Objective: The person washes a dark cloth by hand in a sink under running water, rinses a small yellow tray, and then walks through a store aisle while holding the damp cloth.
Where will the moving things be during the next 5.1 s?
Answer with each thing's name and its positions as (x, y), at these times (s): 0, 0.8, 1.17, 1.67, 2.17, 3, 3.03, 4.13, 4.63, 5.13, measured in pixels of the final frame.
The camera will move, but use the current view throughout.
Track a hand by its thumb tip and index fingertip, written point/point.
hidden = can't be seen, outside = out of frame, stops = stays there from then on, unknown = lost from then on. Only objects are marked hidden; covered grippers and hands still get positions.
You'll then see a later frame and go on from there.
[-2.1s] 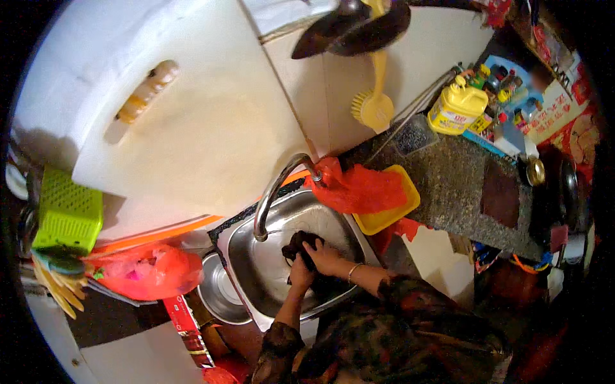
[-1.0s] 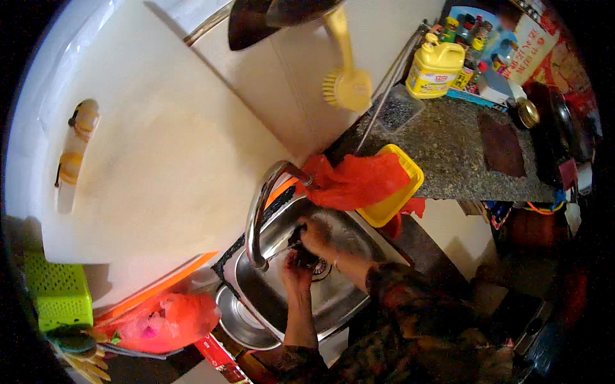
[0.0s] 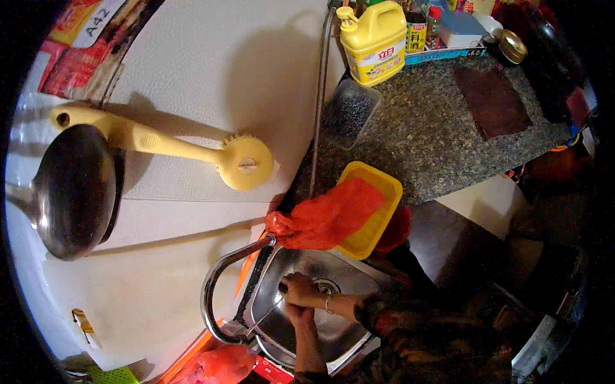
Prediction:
dark brown cloth: (285, 288) (302, 283) (289, 289) (288, 297) (294, 294) (295, 295) (294, 293) (298, 282) (299, 294) (302, 281)
left hand: (288, 297)/(291, 286) (290, 291)/(298, 281) (281, 297)/(288, 286) (274, 297)/(286, 285) (273, 293)/(285, 281) (281, 288)/(290, 278) (284, 288)/(291, 278) (288, 283)/(297, 272) (286, 292)/(292, 280) (290, 297)/(295, 281)
right hand: (283, 292)/(284, 283) (286, 269)/(289, 264) (281, 297)/(283, 290) (286, 309)/(283, 295) (289, 285)/(285, 276) (272, 280)/(278, 276) (274, 274)/(280, 270) (288, 289)/(289, 281) (298, 307)/(290, 300) (279, 279)/(278, 275)

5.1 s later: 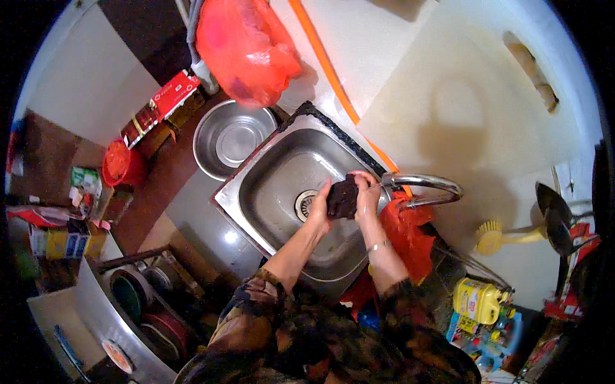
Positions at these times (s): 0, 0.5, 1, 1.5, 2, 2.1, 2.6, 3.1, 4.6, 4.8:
dark brown cloth: (343, 197) (353, 186) (358, 190) (347, 195) (335, 184) (337, 179) (349, 200) (359, 204) (318, 190) (313, 192)
left hand: (328, 179)/(341, 187) (347, 178)/(356, 181) (351, 173)/(352, 182) (310, 177)/(313, 185) (323, 162)/(330, 159) (325, 161)/(332, 158) (335, 189)/(343, 194) (361, 192)/(362, 183) (305, 184)/(319, 187) (308, 189)/(321, 189)
right hand: (354, 177)/(352, 173) (342, 181)/(347, 182) (357, 168)/(357, 175) (375, 179)/(375, 179) (340, 206)/(348, 171) (327, 208)/(336, 179) (353, 212)/(360, 192) (438, 209)/(424, 219) (320, 204)/(327, 201) (303, 210)/(312, 209)

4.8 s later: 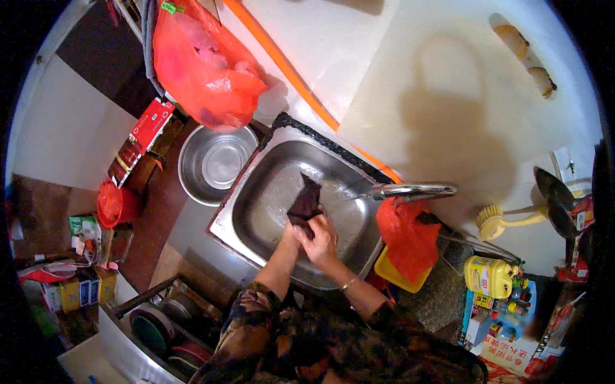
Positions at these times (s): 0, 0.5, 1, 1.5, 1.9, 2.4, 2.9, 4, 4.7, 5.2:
dark brown cloth: (306, 204) (319, 210) (324, 214) (327, 210) (330, 206) (332, 206) (336, 198) (320, 200) (325, 211) (325, 211)
left hand: (300, 200)/(313, 197) (313, 193)/(326, 196) (321, 198)/(330, 196) (323, 201)/(325, 193) (326, 203)/(328, 196) (333, 210)/(330, 203) (341, 223)/(323, 195) (331, 219)/(314, 200) (328, 214)/(315, 199) (333, 217)/(318, 201)
right hand: (299, 225)/(308, 222) (323, 212)/(322, 201) (324, 206)/(327, 198) (326, 200)/(328, 196) (332, 185)/(334, 185) (333, 184)/(336, 184) (338, 179)/(342, 181) (319, 196)/(323, 192) stops

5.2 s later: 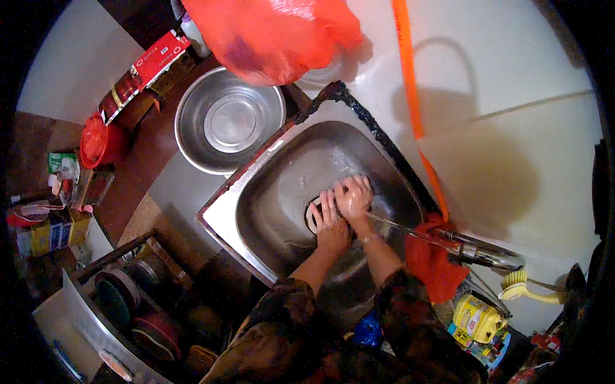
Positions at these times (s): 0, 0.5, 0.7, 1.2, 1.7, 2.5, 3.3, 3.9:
dark brown cloth: (344, 211) (344, 207) (341, 204) (342, 210) (340, 208) (347, 204) (359, 229) (350, 218)
left hand: (349, 219)/(338, 197) (347, 219)/(336, 202) (347, 220)/(340, 201) (343, 218)/(340, 197) (351, 218)/(341, 196) (350, 219)/(336, 195) (346, 219)/(356, 201) (351, 239)/(340, 204)
right hand: (340, 188)/(346, 188) (337, 177)/(343, 178) (340, 206)/(346, 206) (340, 219)/(344, 209) (340, 211)/(344, 211) (346, 184)/(349, 182) (364, 218)/(369, 201) (340, 187)/(350, 173)

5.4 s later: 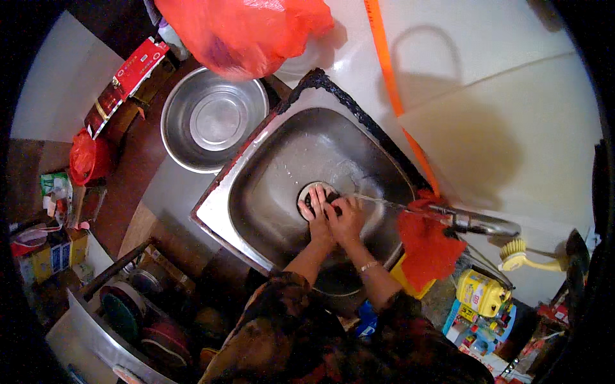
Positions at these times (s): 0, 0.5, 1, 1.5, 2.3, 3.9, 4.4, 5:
dark brown cloth: (333, 204) (340, 200) (336, 202) (333, 196) (329, 194) (339, 200) (337, 206) (346, 210)
left hand: (337, 212)/(329, 191) (337, 211)/(327, 191) (334, 208)/(327, 187) (338, 210)/(328, 191) (339, 209)/(328, 190) (329, 182)/(337, 177) (342, 164)/(350, 170) (353, 162)/(374, 193)
right hand: (332, 205)/(337, 205) (335, 201)/(340, 201) (340, 199)/(344, 196) (338, 183)/(342, 183) (329, 174)/(332, 174) (363, 183)/(363, 183) (366, 173)/(362, 168) (325, 223)/(342, 209)

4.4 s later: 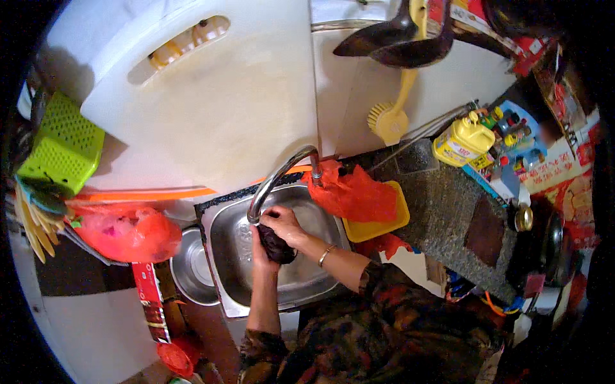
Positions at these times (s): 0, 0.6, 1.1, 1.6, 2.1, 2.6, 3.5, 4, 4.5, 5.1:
dark brown cloth: (276, 245) (260, 252) (269, 247) (275, 243) (286, 235) (317, 226) (307, 233) (315, 233) (332, 241) (306, 236)
crumpled red plastic bag: (352, 193) (352, 193) (352, 193) (352, 193) (352, 193) (348, 192) (339, 190) (342, 184) (344, 181) (336, 187)
left hand: (250, 228)/(265, 220) (236, 231)/(264, 228) (255, 225)/(275, 224) (258, 222)/(273, 223) (281, 218)/(282, 218) (318, 212)/(314, 189) (308, 223)/(303, 203) (321, 226)/(318, 212) (336, 228)/(328, 206) (308, 222)/(304, 207)
right hand: (261, 218)/(260, 216) (257, 268)/(255, 255) (248, 242)/(255, 240) (265, 217)/(265, 220) (306, 228)/(306, 216) (343, 174)/(348, 167) (335, 164)/(334, 157) (334, 158)/(334, 153) (337, 186)/(341, 182) (338, 189)/(342, 186)

